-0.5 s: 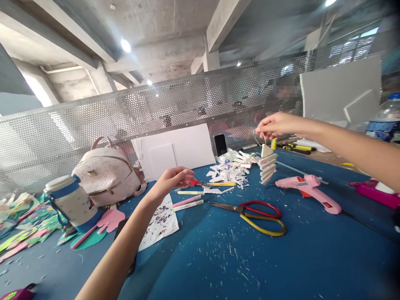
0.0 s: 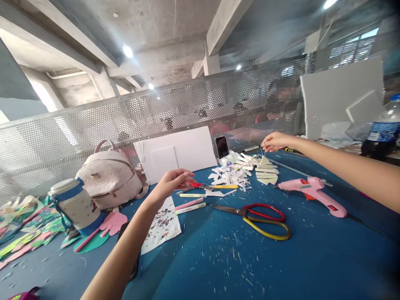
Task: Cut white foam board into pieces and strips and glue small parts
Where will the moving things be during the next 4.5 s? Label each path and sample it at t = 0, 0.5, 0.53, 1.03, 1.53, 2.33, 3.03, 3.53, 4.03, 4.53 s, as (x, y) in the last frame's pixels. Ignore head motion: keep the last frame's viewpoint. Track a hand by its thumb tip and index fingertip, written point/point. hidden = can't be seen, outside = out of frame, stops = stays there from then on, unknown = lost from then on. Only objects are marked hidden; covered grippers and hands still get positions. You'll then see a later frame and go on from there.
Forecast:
small white foam board sheet: (164, 162) (164, 162) (164, 162) (164, 162) (164, 162) (171, 161) (179, 139) (224, 227) (214, 232) (215, 245)
left hand: (192, 172)/(195, 176) (177, 169)/(178, 169) (175, 168)/(176, 168) (154, 167)/(155, 166) (154, 164)/(153, 163) (167, 154)/(164, 149) (160, 138)/(158, 137) (208, 269)/(215, 265) (181, 234)/(176, 242) (178, 250)/(180, 239)

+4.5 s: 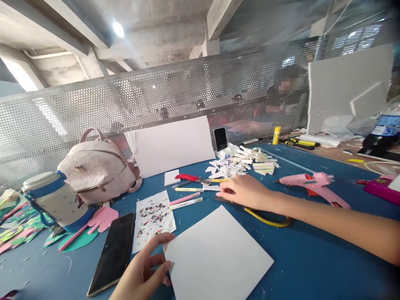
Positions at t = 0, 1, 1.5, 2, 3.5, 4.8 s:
small white foam board sheet: (217, 257) (217, 257) (225, 254) (235, 251) stops
red utility knife: (188, 178) (190, 152) (260, 186) (235, 180) (229, 178) (241, 171)
left hand: (172, 254)/(174, 239) (173, 267)/(178, 255) unknown
right hand: (218, 195)/(226, 201) (191, 163)/(191, 160) (249, 193)/(245, 191) (230, 187)/(227, 183) (229, 184)/(224, 175) (237, 174)/(233, 168)

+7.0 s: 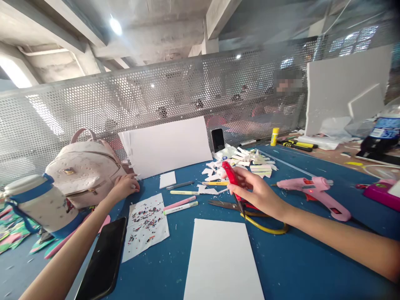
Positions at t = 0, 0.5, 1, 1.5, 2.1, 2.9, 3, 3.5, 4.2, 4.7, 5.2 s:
small white foam board sheet: (222, 262) (222, 262) (222, 262) (222, 262) (222, 262) (222, 262) (222, 262) (222, 262) (217, 272) (230, 274) (237, 276)
red utility knife: (233, 180) (232, 182) (232, 182) (234, 180) (238, 183) (241, 183) (242, 183) (244, 177) (236, 198) (252, 205) (238, 203)
right hand: (228, 185)/(226, 180) (228, 187)/(227, 183) (228, 188)/(225, 181) (230, 187)/(228, 182) (233, 185)/(231, 182) (236, 184)/(232, 178) (237, 183)/(234, 178) (240, 178)/(234, 173) (231, 199)/(228, 201) (224, 213)/(226, 217) (214, 215)/(208, 214)

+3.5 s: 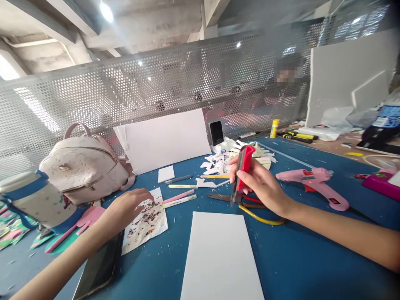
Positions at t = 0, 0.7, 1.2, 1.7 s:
small white foam board sheet: (221, 257) (215, 263) (228, 264) (234, 266)
red utility knife: (242, 169) (234, 191) (251, 197) (236, 196)
left hand: (145, 205)/(155, 202) outside/(220, 259) outside outside/(268, 279)
right hand: (238, 170)/(232, 165) (229, 192)/(226, 193) (222, 206)/(224, 210) (211, 208)/(205, 207)

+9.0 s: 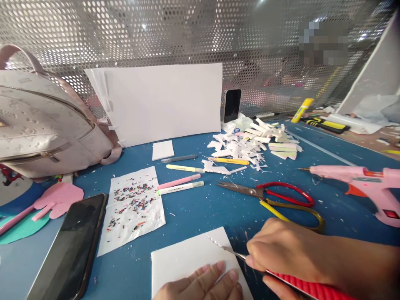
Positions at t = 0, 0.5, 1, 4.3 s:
small white foam board sheet: hidden hidden (209, 277) (282, 154)
red utility knife: (303, 286) (313, 283) (397, 298) hidden
right hand: (271, 269)/(286, 285) (282, 279)/(294, 291) (296, 278)/(285, 268) (303, 149)/(305, 138)

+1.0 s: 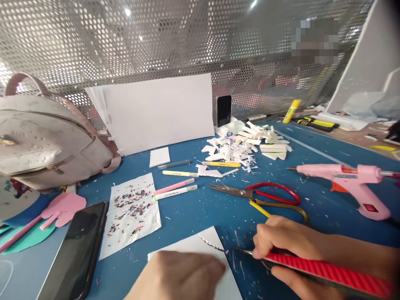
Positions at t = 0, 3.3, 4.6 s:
small white foam board sheet: (194, 271) (231, 163) (192, 156)
red utility knife: (322, 271) (390, 217) (223, 235)
small white foam corner piece: hidden (189, 286) (183, 260)
left hand: (212, 272)/(224, 262) (188, 290)/(179, 275) (186, 267)/(175, 251)
right hand: (273, 269)/(263, 261) (265, 155)/(267, 145) (227, 231)/(247, 224)

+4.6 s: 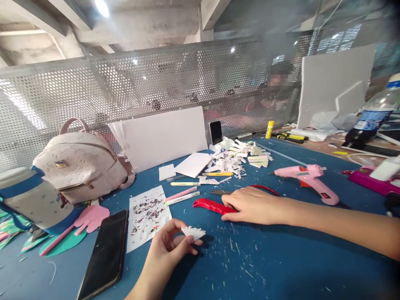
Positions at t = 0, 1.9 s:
small white foam corner piece: (193, 233) (200, 229)
left hand: (195, 233)/(187, 232) (204, 232)/(197, 233)

